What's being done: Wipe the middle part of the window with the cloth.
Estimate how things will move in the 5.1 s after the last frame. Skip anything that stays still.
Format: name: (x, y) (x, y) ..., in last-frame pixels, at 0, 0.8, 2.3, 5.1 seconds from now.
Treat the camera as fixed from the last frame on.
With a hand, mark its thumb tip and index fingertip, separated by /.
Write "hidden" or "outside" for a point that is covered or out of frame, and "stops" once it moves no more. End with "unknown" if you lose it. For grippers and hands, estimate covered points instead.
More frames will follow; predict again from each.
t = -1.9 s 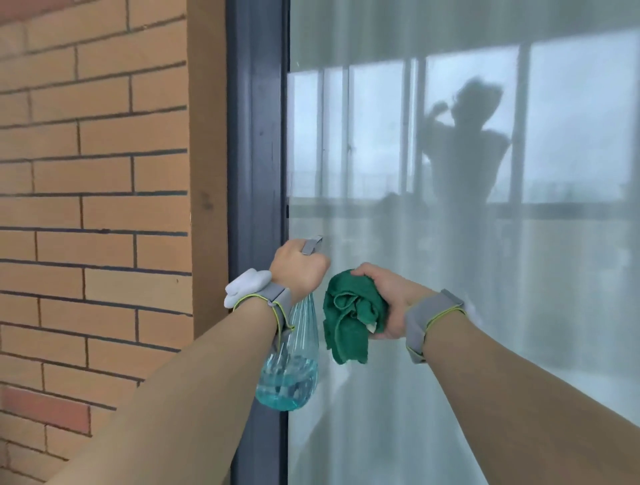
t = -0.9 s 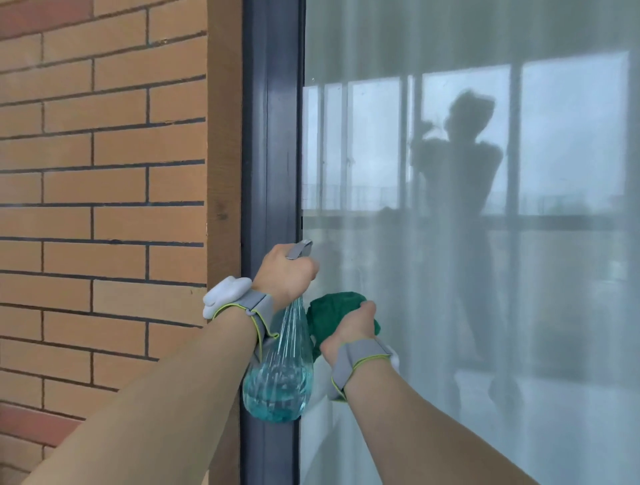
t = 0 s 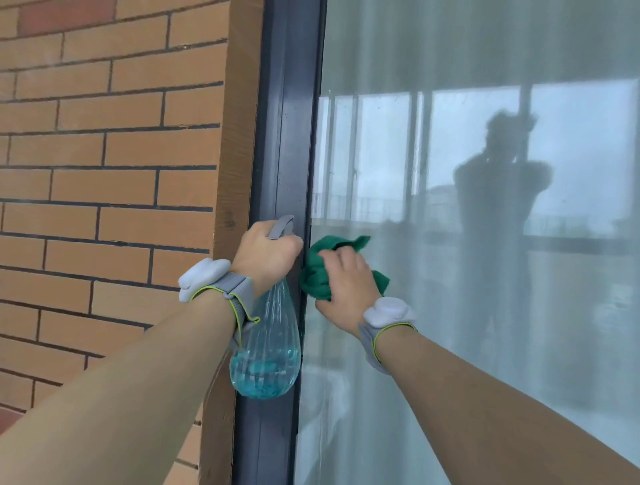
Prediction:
clear teal spray bottle: (269, 338) (298, 342) (370, 450) outside
green cloth: (333, 266) (424, 232) (450, 331) (599, 383)
left hand: (292, 245)/(280, 249) (321, 251)/(313, 254) (392, 344)/(387, 349) (639, 353)/(637, 351)
right hand: (322, 298)/(323, 256) (399, 252)/(428, 232) (428, 340)/(455, 316) (603, 359)/(570, 361)

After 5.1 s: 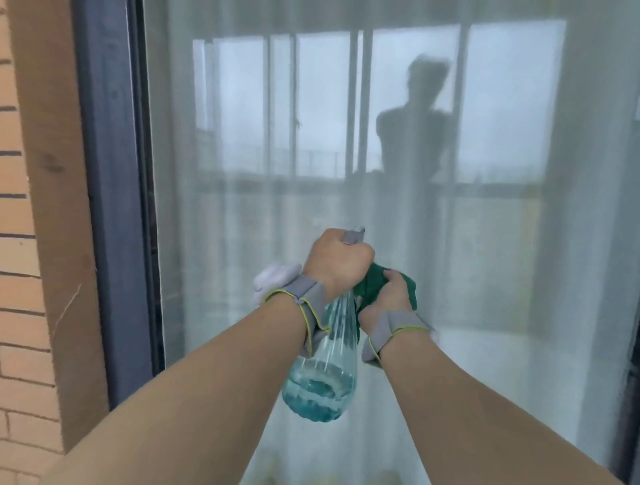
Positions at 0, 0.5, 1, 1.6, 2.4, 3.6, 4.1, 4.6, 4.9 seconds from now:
clear teal spray bottle: (327, 362) (380, 379) (340, 337) (322, 323) (325, 304) (398, 338) (424, 346) (488, 418) (523, 483)
green cloth: (382, 288) (430, 321) (406, 247) (407, 247) (412, 227) (412, 263) (429, 271) (480, 396) (526, 475)
left hand: (363, 256)/(348, 252) (410, 266)/(397, 263) (358, 227)/(352, 224) (345, 218)/(333, 213) (359, 213)/(348, 211) (404, 237)/(405, 242) (424, 245)/(423, 249) (483, 307)/(483, 310) (517, 357)/(508, 357)
right hand: (381, 268)/(372, 275) (459, 292)/(437, 308) (438, 219)/(416, 242) (443, 208)/(413, 225) (415, 243)/(426, 191) (401, 286)/(390, 258) (430, 290)/(423, 260) (461, 398)/(451, 358) (514, 469)/(501, 452)

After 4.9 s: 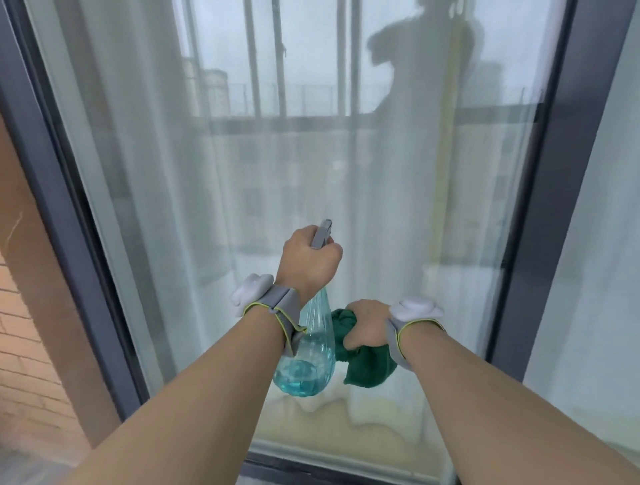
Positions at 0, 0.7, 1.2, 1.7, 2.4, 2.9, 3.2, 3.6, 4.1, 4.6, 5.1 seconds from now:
clear teal spray bottle: (312, 345) (352, 261) (314, 214) (306, 207) (334, 233) (408, 264) (398, 263) (381, 233) (357, 236) (300, 308) (183, 380)
green cloth: (362, 352) (398, 261) (378, 128) (382, 91) (402, 129) (455, 228) (450, 224) (477, 80) (475, 66) (350, 247) (238, 331)
left hand: (333, 250)/(330, 252) (378, 150)/(367, 147) (335, 111)/(325, 110) (328, 101)/(317, 101) (355, 132)/(348, 131) (460, 164)/(449, 158) (442, 162)/(436, 158) (418, 134)/(411, 136) (389, 135)/(383, 139) (318, 224)/(318, 227) (203, 299)/(200, 303)
right hand: (350, 347)/(350, 337) (379, 249)/(374, 225) (378, 157)/(384, 102) (379, 107)/(384, 67) (403, 142)/(419, 104) (426, 247)/(432, 228) (442, 239)/(433, 212) (476, 92)/(497, 51) (478, 65)/(510, 30) (346, 261)/(346, 234) (241, 339)/(234, 319)

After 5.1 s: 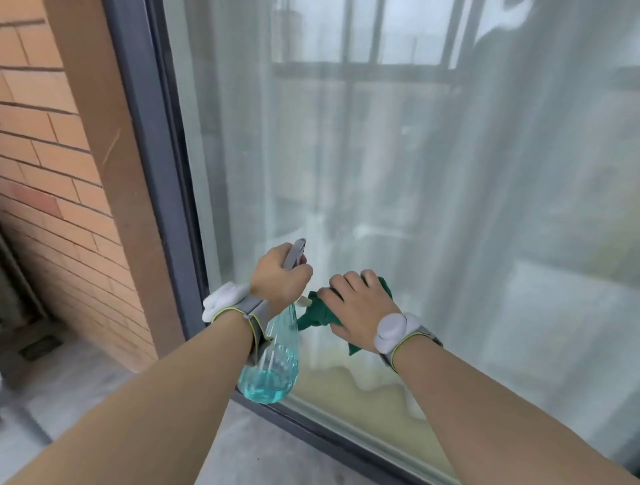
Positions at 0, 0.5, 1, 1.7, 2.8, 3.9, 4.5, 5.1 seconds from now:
clear teal spray bottle: (275, 358) (192, 354) (166, 338) (143, 307) (150, 315) (196, 344) (186, 350) (182, 352)
green cloth: (335, 310) (261, 352) (227, 326) (202, 237) (188, 169) (220, 260) (213, 259) (231, 285)
left hand: (305, 267)/(299, 270) (220, 284)/(219, 287) (200, 279)/(192, 284) (161, 247)/(164, 250) (171, 254)/(174, 258) (200, 276)/(198, 279) (198, 282)/(192, 288) (197, 280)/(192, 285)
right hand: (338, 320)/(331, 296) (250, 343)/(261, 327) (221, 319)/(236, 304) (204, 235)/(203, 217) (203, 186)/(191, 152) (236, 271)/(221, 245) (230, 267)/(216, 243) (242, 298)/(233, 267)

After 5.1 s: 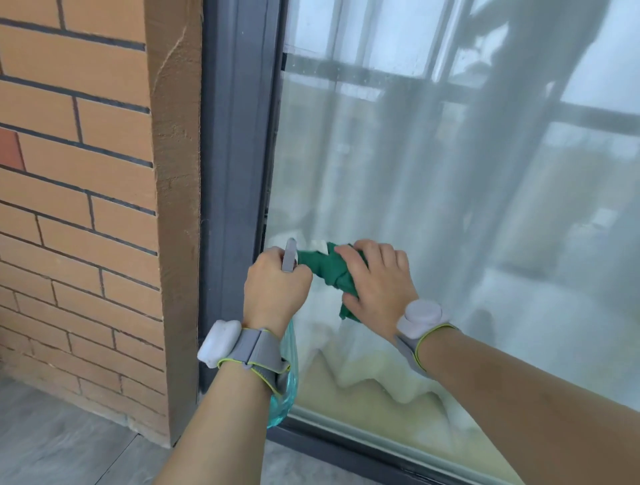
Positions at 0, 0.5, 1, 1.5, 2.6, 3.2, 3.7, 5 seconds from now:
clear teal spray bottle: (286, 375) (377, 395) (356, 376) (344, 377) (364, 375) (426, 441) (557, 357) (496, 254)
green cloth: (338, 274) (403, 336) (403, 260) (387, 279) (403, 339) (445, 417) (518, 354) (441, 212)
left hand: (293, 266)/(291, 273) (401, 289)/(397, 292) (369, 261)/(367, 265) (352, 265)/(349, 269) (376, 268)/(377, 269) (443, 305)/(444, 309) (561, 229)/(577, 225) (488, 123)/(491, 124)
right hand: (353, 291)/(344, 248) (409, 345)/(402, 322) (418, 275)/(406, 238) (409, 296)/(390, 259) (393, 336)/(380, 301) (437, 400)/(431, 375) (503, 343)/(491, 309) (433, 233)/(420, 192)

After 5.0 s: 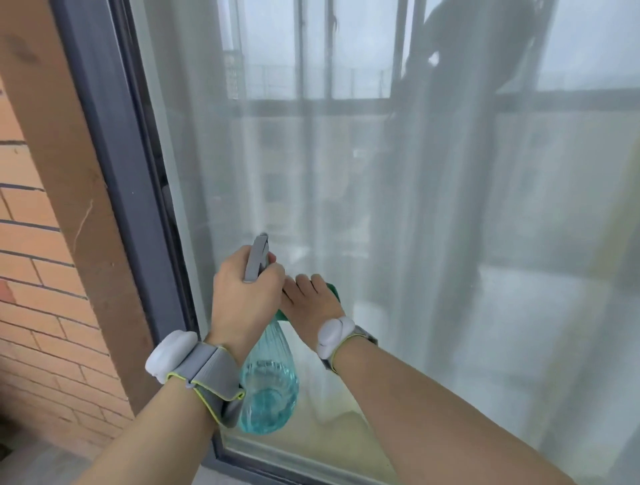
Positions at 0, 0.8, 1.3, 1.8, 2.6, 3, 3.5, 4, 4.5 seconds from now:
clear teal spray bottle: (268, 375) (331, 430) (336, 411) (363, 436) (364, 430) (371, 456) (416, 421) (518, 477) outside
green cloth: (305, 300) (388, 333) (402, 303) (409, 296) (421, 278) (415, 329) (452, 342) (521, 397) outside
left hand: (271, 266)/(274, 266) (344, 318)/(347, 322) (354, 300)/(355, 301) (387, 320)/(383, 322) (387, 313)/(389, 316) (390, 330)/(389, 333) (430, 307)/(434, 314) (532, 340)/(525, 341) (594, 379)/(585, 384)
right hand: (301, 318)/(282, 288) (412, 360)/(400, 321) (434, 319)/(410, 281) (440, 312)/(419, 274) (438, 305)/(433, 265) (437, 353)/(420, 315) (467, 360)/(450, 326) (522, 401)/(506, 362) outside/(558, 452)

